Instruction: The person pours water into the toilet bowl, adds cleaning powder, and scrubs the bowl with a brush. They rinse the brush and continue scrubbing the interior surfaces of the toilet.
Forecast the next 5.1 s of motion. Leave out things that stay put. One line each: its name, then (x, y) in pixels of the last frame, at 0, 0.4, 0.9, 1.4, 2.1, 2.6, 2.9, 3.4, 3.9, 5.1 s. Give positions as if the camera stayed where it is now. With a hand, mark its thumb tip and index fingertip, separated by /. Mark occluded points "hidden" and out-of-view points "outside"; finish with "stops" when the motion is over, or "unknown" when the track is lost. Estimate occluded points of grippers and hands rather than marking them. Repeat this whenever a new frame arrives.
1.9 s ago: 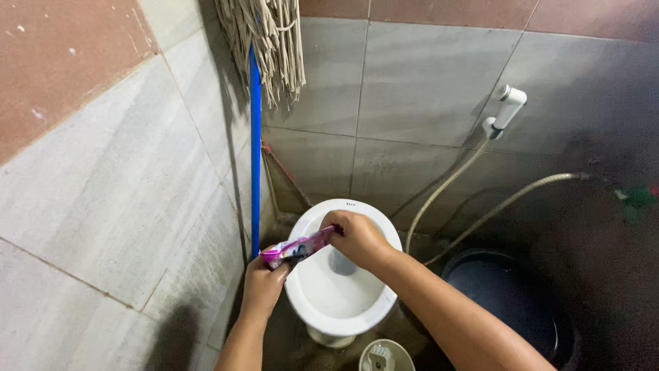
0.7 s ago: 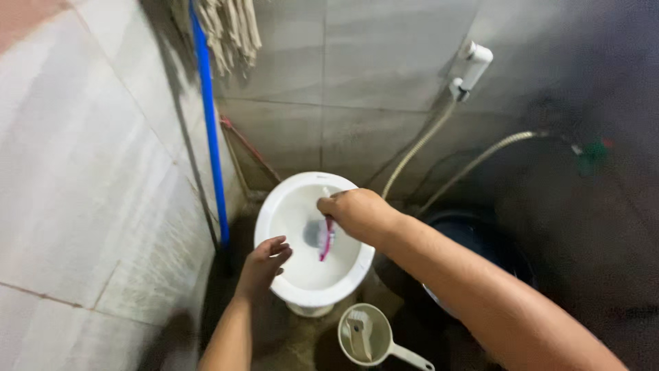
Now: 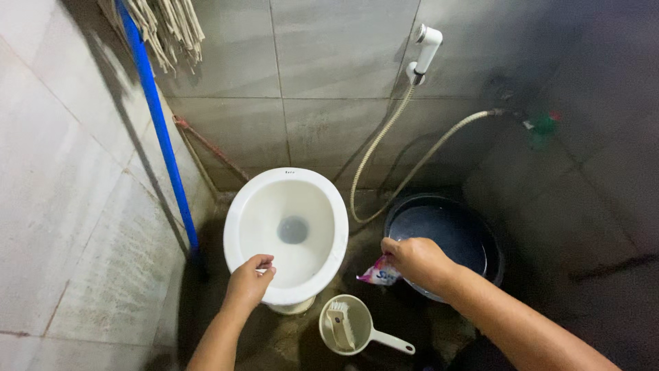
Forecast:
pink and white cleaning powder sachet: (380, 272) (392, 279) (365, 314) (350, 319) (331, 325) stops
cream scrub brush: (341, 325) (341, 325) hidden hidden (350, 232) (319, 256) (327, 244) (339, 228) (321, 266) (338, 237)
left hand: (275, 269)/(272, 258) (337, 327)/(339, 322) (347, 325)/(345, 315) (348, 326)/(347, 313) (249, 249)/(224, 239) (247, 259)/(223, 247) (246, 258)/(223, 247) (247, 257)/(224, 246) (248, 256)/(224, 245) (238, 255)/(224, 248)
right hand: (390, 260)/(391, 252) (393, 265)/(396, 260) (364, 310)/(368, 308) (358, 314)/(354, 304) (336, 241)/(342, 212) (317, 256)/(308, 240) (321, 243)/(318, 235) (335, 241)/(329, 227) (320, 267)/(314, 257) (315, 256)/(321, 248)

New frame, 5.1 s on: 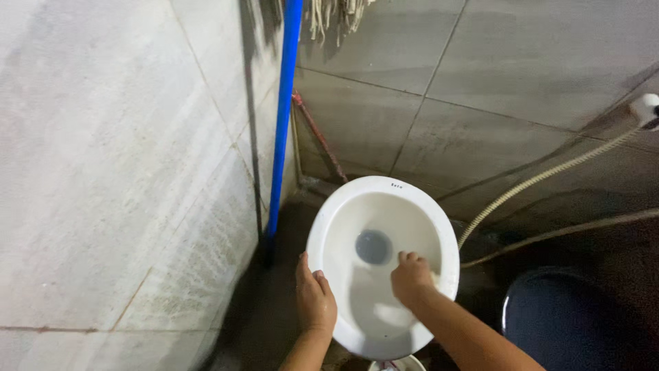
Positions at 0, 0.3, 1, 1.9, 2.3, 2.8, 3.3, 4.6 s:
cream scrub brush: (427, 276) (362, 306) (449, 266) (437, 245) (436, 245) (438, 238) stops
left hand: (318, 271)/(302, 254) (318, 268)/(302, 251) (328, 270)/(300, 248) (327, 271)/(299, 245) (327, 267)/(298, 245) (328, 268)/(300, 244) (330, 264)/(298, 244) (320, 256)/(295, 242)
right hand: (398, 293)/(405, 283) (372, 310)/(370, 297) (421, 298)/(417, 285) (441, 280)/(424, 257) (451, 285)/(428, 260) (441, 270)/(427, 247) (442, 265)/(425, 247) (429, 243)/(424, 235)

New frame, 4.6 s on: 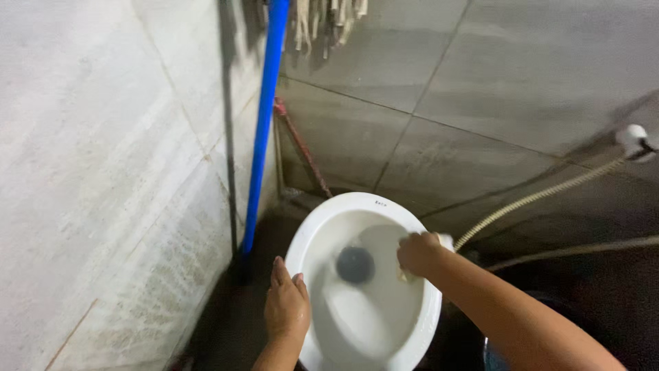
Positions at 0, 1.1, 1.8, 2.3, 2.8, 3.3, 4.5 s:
cream scrub brush: (420, 258) (299, 233) (333, 216) (318, 221) (293, 310) (339, 346) (326, 254)
left hand: (301, 277)/(275, 261) (291, 271)/(274, 260) (289, 275)/(281, 262) (262, 270)/(275, 263) (250, 251)/(274, 247) (284, 261)/(287, 249) (290, 282)/(284, 255)
right hand: (414, 266)/(409, 256) (309, 237)/(311, 234) (334, 221)/(330, 219) (317, 240)/(312, 227) (308, 314)/(297, 306) (351, 362)/(330, 337) (328, 253)/(324, 266)

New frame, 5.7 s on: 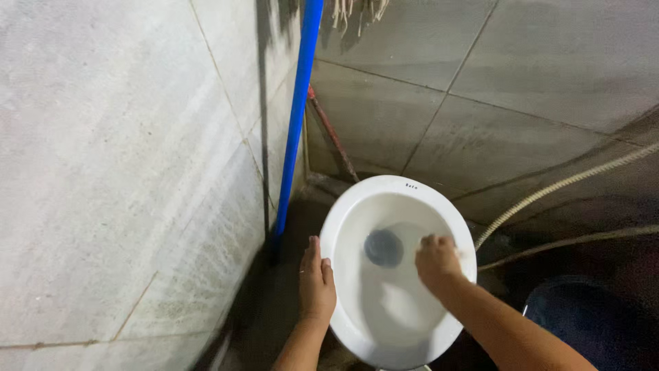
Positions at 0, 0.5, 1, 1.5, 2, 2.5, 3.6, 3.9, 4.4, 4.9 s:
cream scrub brush: (445, 254) (446, 257) (411, 327) (402, 327) (416, 319) (418, 304) (413, 219) (359, 302) (349, 247) (345, 257)
left hand: (325, 258)/(314, 236) (327, 260)/(315, 236) (327, 254)/(310, 238) (338, 261)/(305, 238) (335, 271)/(305, 241) (333, 255)/(309, 233) (333, 249)/(309, 237) (326, 242)/(314, 235) (325, 245)/(316, 236) (319, 247)/(316, 234)
right hand: (437, 287)/(432, 266) (415, 281)/(415, 265) (415, 345)/(386, 326) (409, 328)/(388, 306) (436, 325)/(404, 317) (427, 306)/(421, 294) (424, 249)/(416, 233) (375, 307)/(368, 292) (358, 244)/(357, 244) (357, 245)/(354, 248)

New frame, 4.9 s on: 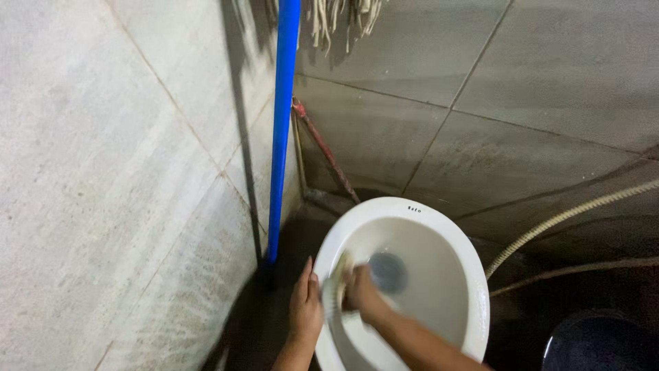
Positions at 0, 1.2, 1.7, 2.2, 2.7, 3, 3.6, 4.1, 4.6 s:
cream scrub brush: (343, 280) (348, 264) (341, 292) (346, 312) (364, 338) (406, 230) (414, 241) (438, 249) (399, 347)
left hand: (313, 274)/(310, 258) (305, 274)/(301, 257) (307, 274)/(300, 255) (307, 271)/(300, 250) (326, 278)/(308, 250) stops
right hand: (356, 268)/(353, 270) (374, 238)/(355, 245) (352, 271)/(351, 281) (353, 287)/(354, 288) (378, 349)/(377, 331) (423, 260)/(412, 250) (414, 268)/(398, 252) (437, 278)/(439, 262) (403, 341)/(384, 317)

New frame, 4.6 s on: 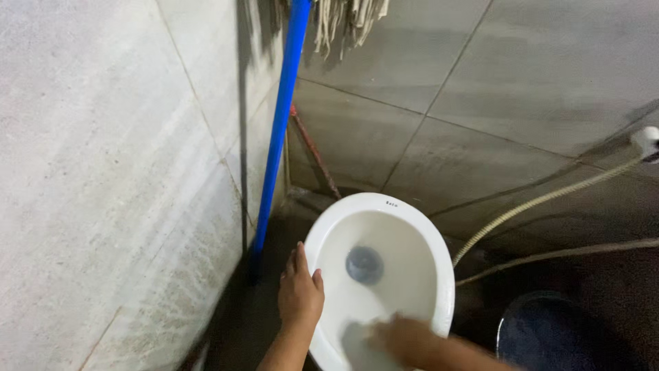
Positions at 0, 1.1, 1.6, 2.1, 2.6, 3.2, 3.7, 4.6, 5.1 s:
cream scrub brush: (381, 335) (435, 248) (367, 202) (390, 201) (395, 202) (396, 209) (444, 277) (421, 291) (385, 300)
left hand: (318, 270)/(297, 243) (318, 277)/(295, 252) (317, 276)/(293, 255) (319, 277)/(294, 254) (320, 274)/(296, 252) (318, 275)/(296, 256) (320, 273)/(297, 252) (321, 300)/(299, 265) (320, 287)/(302, 262)
right hand: (384, 329)/(368, 307) (444, 269)/(431, 250) (368, 223)/(361, 219) (378, 204)/(384, 204) (388, 218)/(391, 221) (394, 223)/(392, 203) (451, 308)/(439, 281) (402, 306)/(404, 292) (357, 315)/(358, 305)

